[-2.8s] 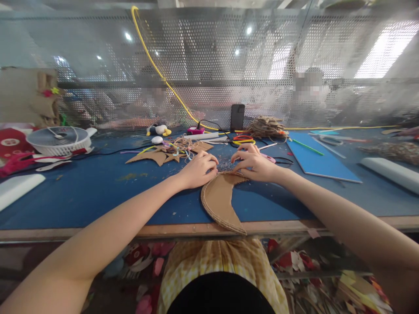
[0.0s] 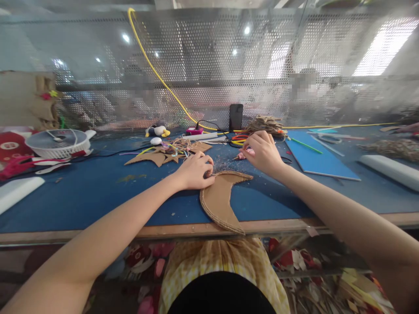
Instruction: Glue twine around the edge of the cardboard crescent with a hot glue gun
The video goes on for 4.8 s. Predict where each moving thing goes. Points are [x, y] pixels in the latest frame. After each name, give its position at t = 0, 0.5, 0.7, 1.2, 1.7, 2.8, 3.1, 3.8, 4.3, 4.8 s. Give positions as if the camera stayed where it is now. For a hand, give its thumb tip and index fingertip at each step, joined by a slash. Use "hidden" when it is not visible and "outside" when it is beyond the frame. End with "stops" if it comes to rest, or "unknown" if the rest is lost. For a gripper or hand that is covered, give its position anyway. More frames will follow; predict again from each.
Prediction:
pink hot glue gun: [250, 154] [250, 153] [250, 153] [238, 144] [232, 149] [231, 149] [231, 149] [231, 150] [241, 142] [250, 154]
left hand: [213, 178]/[206, 179] [212, 177]/[209, 180] [215, 173]/[210, 178] [215, 168]/[214, 172] [216, 166]/[215, 172] [216, 173]/[214, 175] stops
right hand: [241, 149]/[244, 151] [249, 158]/[247, 158] [251, 157]/[247, 158] [243, 150]/[245, 143] [237, 156]/[238, 146] [238, 155]/[236, 145] [239, 153]/[237, 144] [240, 152]/[235, 145] [247, 148]/[247, 140] [252, 153]/[254, 151]

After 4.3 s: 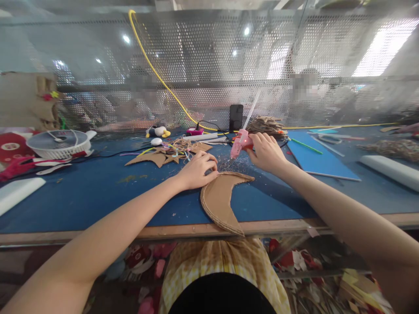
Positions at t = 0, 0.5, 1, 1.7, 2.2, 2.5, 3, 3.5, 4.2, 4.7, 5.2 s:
pink hot glue gun: [242, 143] [250, 155] [259, 159] stops
right hand: [248, 149]/[247, 141] [253, 154]/[254, 152] [233, 169]/[225, 174] [231, 172]/[223, 173] [231, 172]/[222, 174] [230, 172]/[222, 174] [230, 168]/[223, 169] [235, 156]/[235, 156] [235, 159]/[231, 160] [235, 157]/[234, 159] [236, 155]/[238, 158]

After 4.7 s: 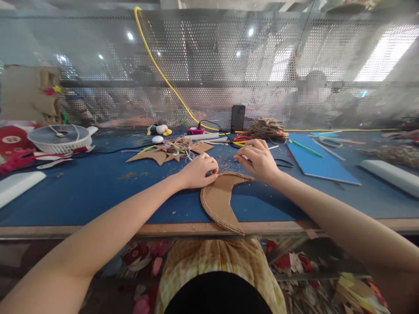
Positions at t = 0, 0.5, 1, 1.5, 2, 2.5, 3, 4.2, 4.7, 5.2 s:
pink hot glue gun: [256, 158] [256, 158] [256, 158] [256, 158] [256, 158] [252, 155] [252, 151] [245, 139] [242, 141] [235, 151]
right hand: [236, 157]/[235, 159] [238, 156]/[239, 159] [235, 164]/[228, 165] [240, 150]/[239, 152] [236, 157]/[233, 158] [248, 155]/[259, 154] [255, 154]/[257, 151] [249, 147]/[252, 138] [248, 149]/[249, 142] [241, 155]/[240, 147]

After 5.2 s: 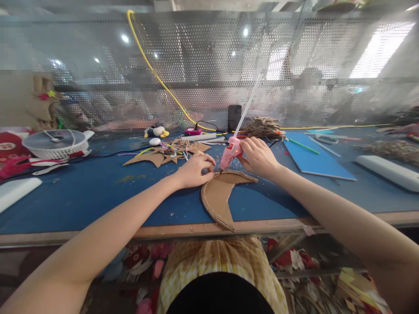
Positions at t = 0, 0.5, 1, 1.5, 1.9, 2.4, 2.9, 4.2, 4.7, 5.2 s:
pink hot glue gun: [232, 151] [230, 152] [230, 152] [231, 152] [231, 152] [230, 153] [239, 143] [261, 157] stops
right hand: [238, 155]/[237, 147] [237, 155]/[235, 148] [238, 153]/[235, 146] [241, 152]/[235, 147] [241, 150]/[235, 145] [241, 152]/[232, 145] [248, 149]/[246, 133] [237, 170]/[232, 180] [237, 168]/[230, 178] [232, 172]/[228, 178]

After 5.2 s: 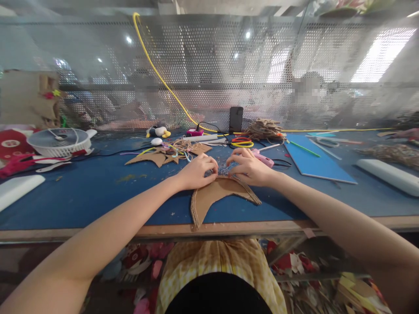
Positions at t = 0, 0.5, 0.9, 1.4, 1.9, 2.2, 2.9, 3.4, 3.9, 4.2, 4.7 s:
pink hot glue gun: [262, 159] [262, 159] [262, 159] [262, 159] [262, 159] [262, 159] [252, 155] [251, 155] [241, 144] [247, 143] [241, 147]
left hand: [217, 175]/[215, 177] [217, 174]/[216, 177] [217, 176]/[215, 177] [216, 177]/[210, 179] [216, 177]/[209, 179] [214, 174]/[206, 178] [213, 176]/[210, 177] [214, 175]/[210, 178] [216, 176]/[212, 177] [215, 174]/[213, 176] [214, 171]/[214, 173]
right hand: [233, 173]/[229, 179] [234, 169]/[227, 174] [233, 163]/[235, 162] [235, 160]/[234, 162] [235, 158]/[236, 162] [237, 157]/[231, 158] [247, 151]/[254, 154] [254, 157]/[249, 158] [250, 146]/[246, 144] [253, 145]/[251, 141] [245, 155]/[246, 148]

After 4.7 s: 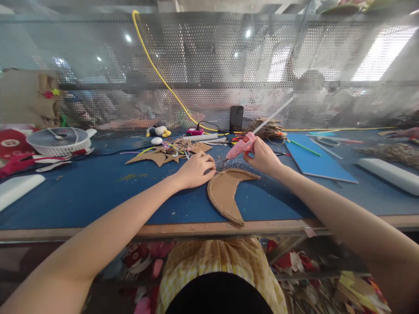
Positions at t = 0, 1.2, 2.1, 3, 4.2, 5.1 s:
pink hot glue gun: [242, 147] [232, 156] [233, 155] [234, 154] [242, 149] [249, 155]
left hand: [215, 170]/[214, 173] [215, 170]/[214, 174] [215, 170]/[215, 174] [216, 171]/[216, 174] [214, 179]/[212, 177] [217, 173]/[214, 174]
right hand: [246, 154]/[247, 147] [241, 160]/[240, 160] [242, 158]/[241, 159] [245, 156]/[241, 158] [250, 154]/[244, 137] [249, 155]/[251, 146]

